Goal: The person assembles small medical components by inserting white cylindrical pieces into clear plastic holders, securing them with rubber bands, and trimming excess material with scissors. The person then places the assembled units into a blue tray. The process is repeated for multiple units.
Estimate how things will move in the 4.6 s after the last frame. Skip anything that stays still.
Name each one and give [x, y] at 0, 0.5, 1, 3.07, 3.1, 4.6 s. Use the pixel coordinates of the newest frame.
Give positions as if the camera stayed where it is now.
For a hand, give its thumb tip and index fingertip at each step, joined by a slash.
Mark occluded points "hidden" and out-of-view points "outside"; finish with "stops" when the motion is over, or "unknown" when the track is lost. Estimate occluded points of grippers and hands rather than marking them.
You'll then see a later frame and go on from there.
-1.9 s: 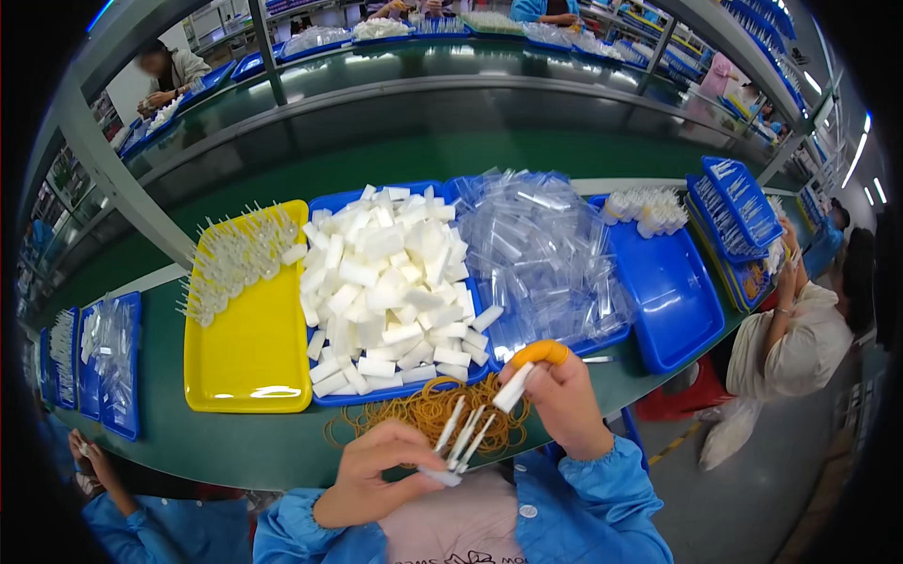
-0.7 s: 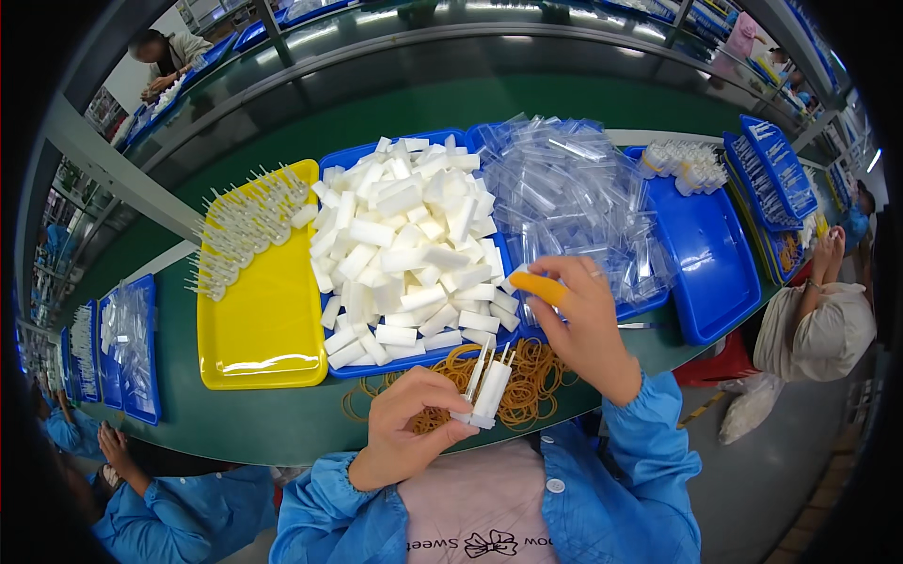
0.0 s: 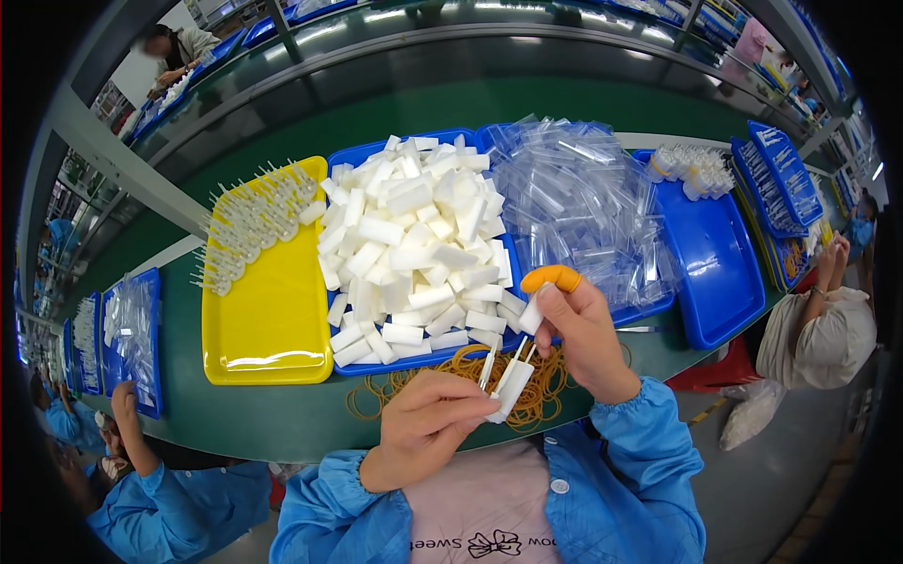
white pronged plastic holder: [494, 410] [493, 401] [482, 409] [449, 393] [449, 393] [443, 424]
white foam piece: [512, 388] [509, 376] [512, 388] [464, 368] [464, 368] [463, 401]
white foam piece: [536, 310] [522, 326] [512, 372] hidden hidden hidden
left hand: [482, 416]/[491, 404] [477, 413]/[494, 391] [472, 410]/[484, 386] [440, 405]/[443, 393] [439, 405]/[443, 393] [438, 440]/[434, 433]
right hand: [541, 289]/[523, 286] [536, 305]/[512, 306] [536, 351]/[524, 340] [472, 277]/[462, 268] [469, 282]/[461, 272] [484, 294]/[473, 286]

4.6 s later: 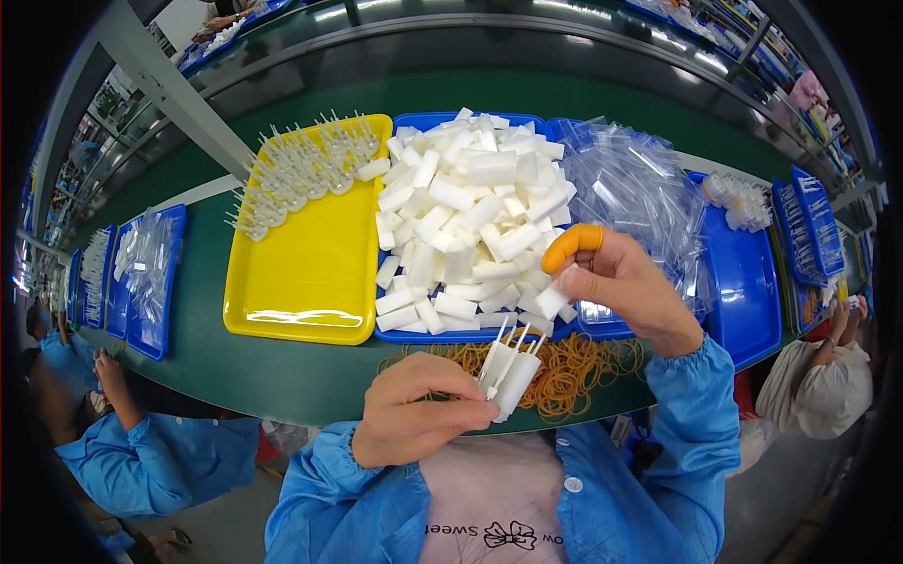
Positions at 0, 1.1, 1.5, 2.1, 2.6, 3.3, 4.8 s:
white pronged plastic holder: [494, 403] [481, 381] [467, 373] [485, 398] [491, 394] [499, 399] [505, 383]
white foam piece: [518, 382] [504, 356] [481, 350] [509, 380] [514, 377] hidden hidden
white foam piece: [556, 296] [488, 343] hidden hidden hidden hidden hidden
white foam piece: hidden hidden hidden [534, 303] [536, 317] [512, 378] hidden
left hand: [483, 419]/[487, 412] [465, 387]/[461, 365] [452, 380]/[457, 366] [463, 406]/[480, 400] [473, 414]/[493, 404] [491, 406]/[487, 376] [510, 411]/[514, 352]
right hand: [562, 277]/[545, 268] [496, 321]/[487, 292] [468, 265]/[475, 241] [559, 293]/[535, 280] [548, 304]/[527, 270] [524, 384]/[516, 364] [585, 369]/[598, 315]

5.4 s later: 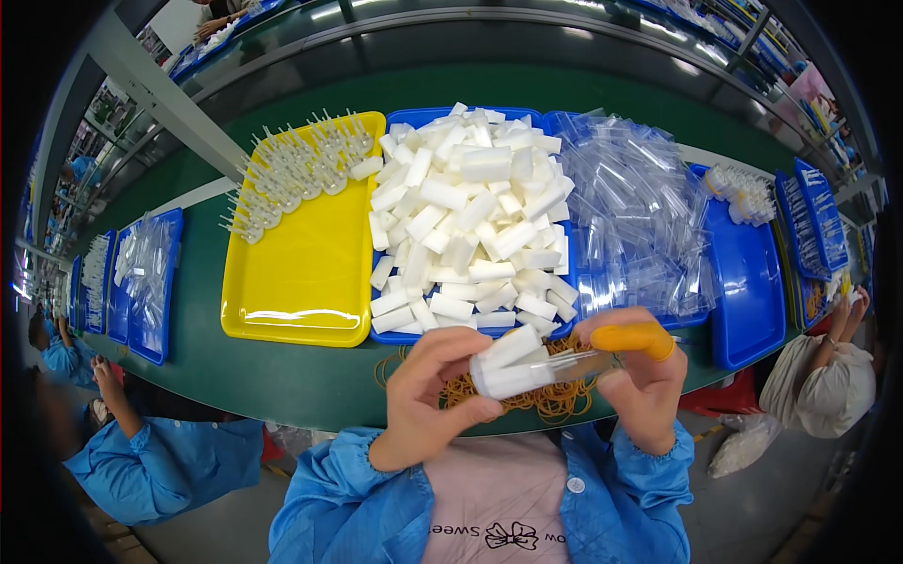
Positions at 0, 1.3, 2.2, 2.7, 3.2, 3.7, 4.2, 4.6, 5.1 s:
white pronged plastic holder: [487, 375] [469, 352] [500, 373] [510, 376] [500, 353] [496, 364] [499, 366] [475, 346] [498, 365]
clear plastic sleeve: [564, 367] [508, 359] hidden hidden hidden hidden hidden hidden hidden
clear plastic sleeve: hidden [597, 290] [608, 310] [589, 324] [582, 335] [558, 362] [538, 368] [520, 350] [542, 365]
left hand: [500, 404]/[486, 338] [473, 377]/[464, 330] [505, 400]/[489, 353] [520, 403]/[519, 348] [502, 382]/[490, 326] [501, 390]/[497, 334] [508, 394]/[501, 341] [483, 372]/[472, 319] [503, 390]/[493, 340]
right hand: [595, 375]/[600, 337] [590, 306]/[601, 268] [619, 314]/[628, 270] [592, 330]/[608, 287] [601, 336]/[611, 303] [576, 370]/[591, 342] [564, 370]/[574, 340] [597, 309]/[597, 277] [625, 316]/[633, 273]

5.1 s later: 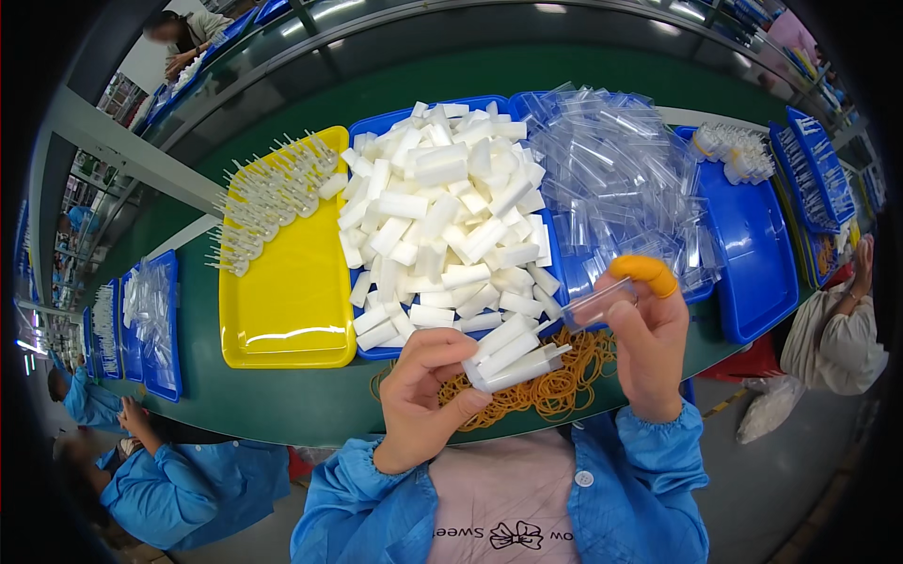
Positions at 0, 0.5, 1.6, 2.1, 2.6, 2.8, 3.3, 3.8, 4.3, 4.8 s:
white pronged plastic holder: [480, 374] [496, 380] [489, 368] [493, 373] [465, 356] [457, 358] [488, 376] [502, 387] [509, 387] [486, 356]
clear plastic sleeve: [598, 303] [574, 324] [574, 355] [533, 375] [507, 357] [500, 357] hidden hidden hidden hidden
clear plastic sleeve: hidden hidden hidden hidden hidden hidden [598, 323] [580, 340] [574, 341] [573, 355]
left hand: [488, 397]/[470, 349] [508, 401]/[499, 348] [493, 392]/[488, 344] [500, 403]/[487, 338] [465, 381]/[441, 307] [457, 379]/[435, 309] [497, 402]/[476, 346] [509, 406]/[504, 359] [509, 400]/[513, 351] [493, 386]/[489, 323]
right hand: [610, 309]/[615, 261] [579, 341]/[591, 291] [589, 366]/[601, 337] [557, 379]/[567, 343] [587, 286]/[592, 273] [593, 287]/[590, 272] [608, 324]/[612, 272] [599, 318]/[588, 309] [589, 340]/[582, 322] [588, 365]/[602, 335]

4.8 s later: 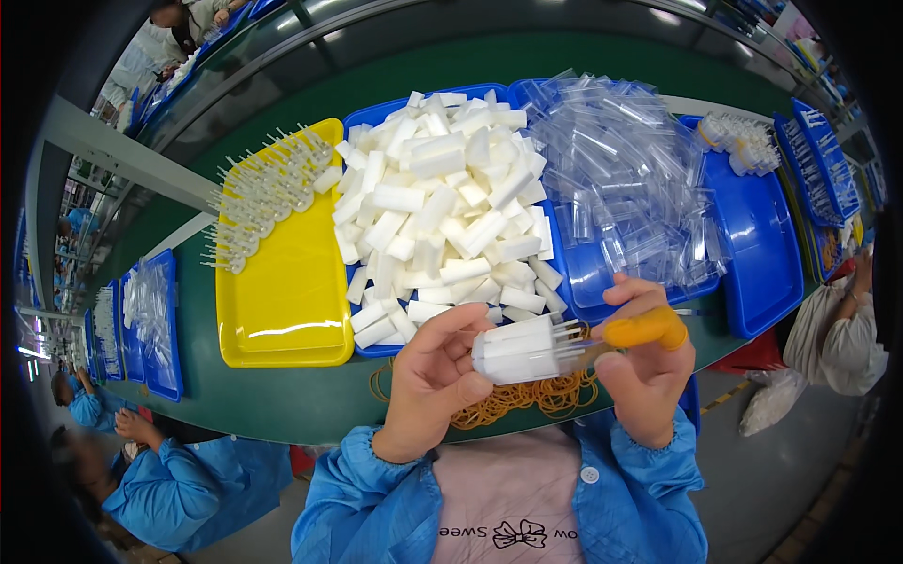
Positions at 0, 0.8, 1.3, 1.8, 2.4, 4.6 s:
white pronged plastic holder: [485, 355] [457, 350] [456, 351] [500, 375] [506, 378] [521, 412]
clear plastic sleeve: [576, 354] [500, 348] [501, 351] hidden hidden hidden
left hand: [493, 387]/[488, 320] [468, 376]/[450, 322] [470, 383]/[448, 325] [513, 407]/[487, 362] [516, 399]/[501, 363] [509, 415]/[545, 371]
right hand: [591, 365]/[607, 333] [599, 302]/[613, 259] [624, 266]/[634, 228] [609, 296]/[608, 283] [609, 278]/[607, 285] [509, 444]/[507, 397]

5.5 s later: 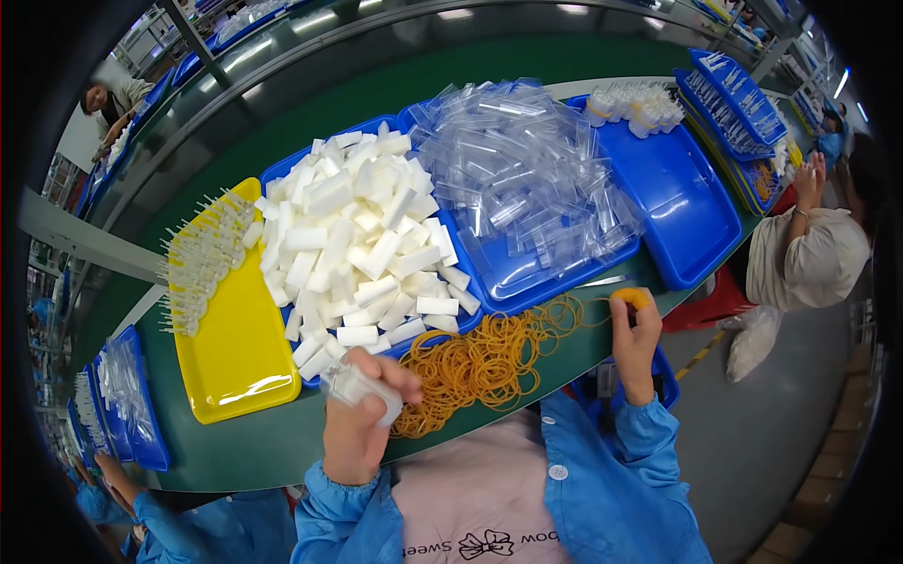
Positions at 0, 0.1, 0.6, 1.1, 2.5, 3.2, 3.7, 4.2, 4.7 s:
white pronged plastic holder: [367, 396] [356, 401] [478, 416] [492, 424] [375, 398] [373, 383] [383, 405] [432, 395] [438, 391]
orange rubber band: [598, 310] [621, 299] [508, 385] hidden [376, 390] [374, 381] [384, 409] [432, 402] [437, 394]
metal tweezers: [602, 282] [602, 282] [602, 282] [602, 282] [597, 283] [632, 306] [616, 299] [567, 326] [526, 289]
left hand: [382, 398]/[374, 367] [415, 410]/[377, 363] [518, 458]/[520, 401] [508, 458]/[517, 420] [338, 383]/[382, 328] [359, 392]/[375, 327] [361, 420]/[398, 358] [416, 401]/[445, 348] [455, 419]/[440, 359]
right hand: [616, 300]/[618, 301] [644, 288]/[634, 287] [504, 377]/[504, 368] [469, 478]/[446, 455] [603, 301]/[601, 284] [643, 302]/[638, 291] [605, 309]/[604, 303] [535, 337]/[511, 336] [510, 295]/[488, 305]

